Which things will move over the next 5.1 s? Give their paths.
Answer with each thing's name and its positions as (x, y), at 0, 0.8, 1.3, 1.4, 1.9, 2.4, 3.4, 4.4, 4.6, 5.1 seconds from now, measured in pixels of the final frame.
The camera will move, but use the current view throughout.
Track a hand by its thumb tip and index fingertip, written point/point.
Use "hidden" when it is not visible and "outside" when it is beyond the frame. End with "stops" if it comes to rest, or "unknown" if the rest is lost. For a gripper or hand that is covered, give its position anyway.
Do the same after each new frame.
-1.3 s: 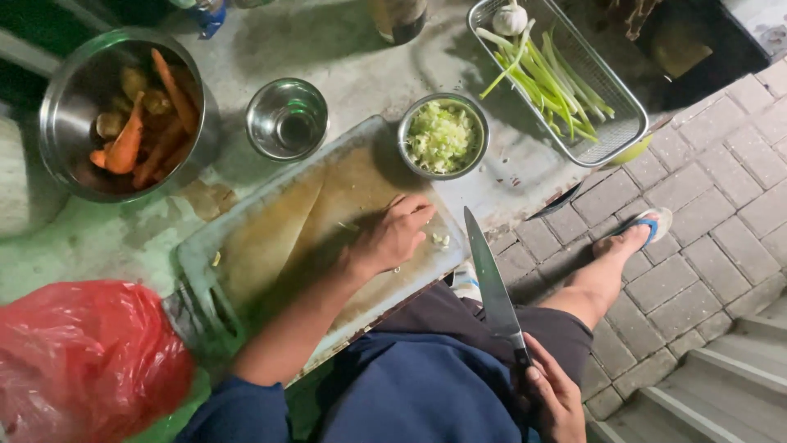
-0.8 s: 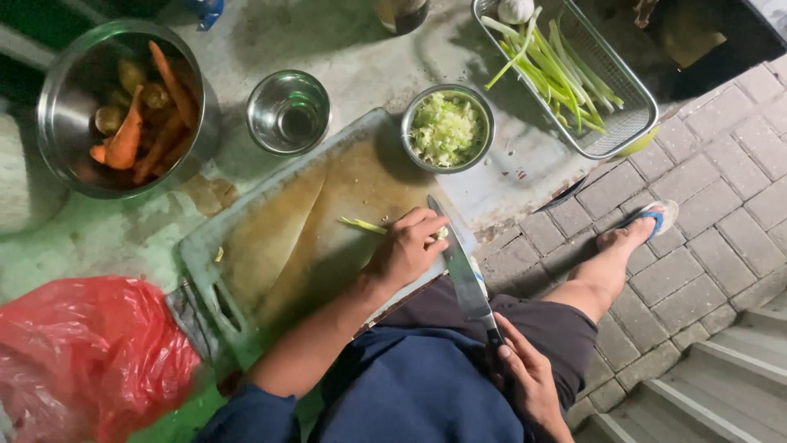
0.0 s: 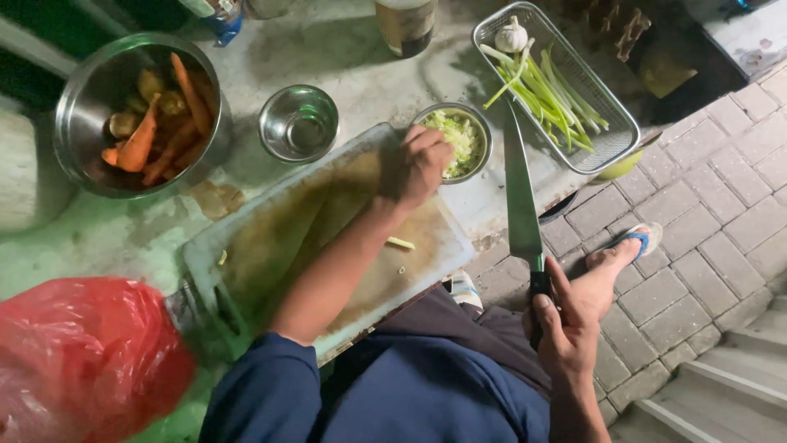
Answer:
large kitchen knife with black handle: (526, 234) (576, 273) (529, 264) (524, 267) (519, 270) (514, 270) (524, 265) (565, 278) (509, 278) (460, 288)
single green onion stalk: (395, 241) (395, 241) (395, 241) (395, 241) (395, 241) (395, 241) (395, 241) (409, 241) (411, 241) hidden
left hand: (448, 141)/(436, 168) (506, 182)/(499, 178) (503, 161)/(525, 155) (503, 161)/(516, 164) (499, 170)/(498, 187) (504, 174)/(504, 179) (514, 158)/(528, 148) (415, 245)/(407, 238) (414, 245)/(412, 244) (423, 245)/(425, 260)
right hand: (546, 297)/(554, 260) (582, 341)/(596, 306) (554, 314)/(555, 283) (550, 316)/(549, 285) (543, 320)/(544, 289) (537, 321)/(538, 289) (545, 325)/(548, 287) (550, 352)/(558, 321) (519, 340)/(526, 312) (488, 348)/(480, 310)

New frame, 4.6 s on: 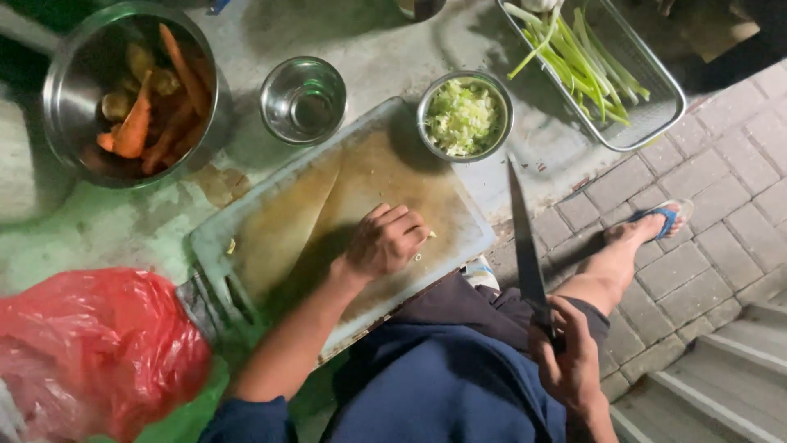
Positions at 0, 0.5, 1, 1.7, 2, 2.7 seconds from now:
large kitchen knife with black handle: (530, 265) (476, 276) (486, 297) (463, 253) (488, 263) (553, 175)
left hand: (428, 233)/(425, 231) (438, 234)/(441, 250) (447, 232)/(453, 241) (439, 239)/(438, 254) (446, 241)/(452, 230) (384, 166)/(383, 163)
right hand: (540, 330)/(547, 301) (506, 338)/(498, 300) (523, 360)/(515, 322) (497, 312)/(483, 274) (519, 314)/(504, 290) (554, 230)/(557, 199)

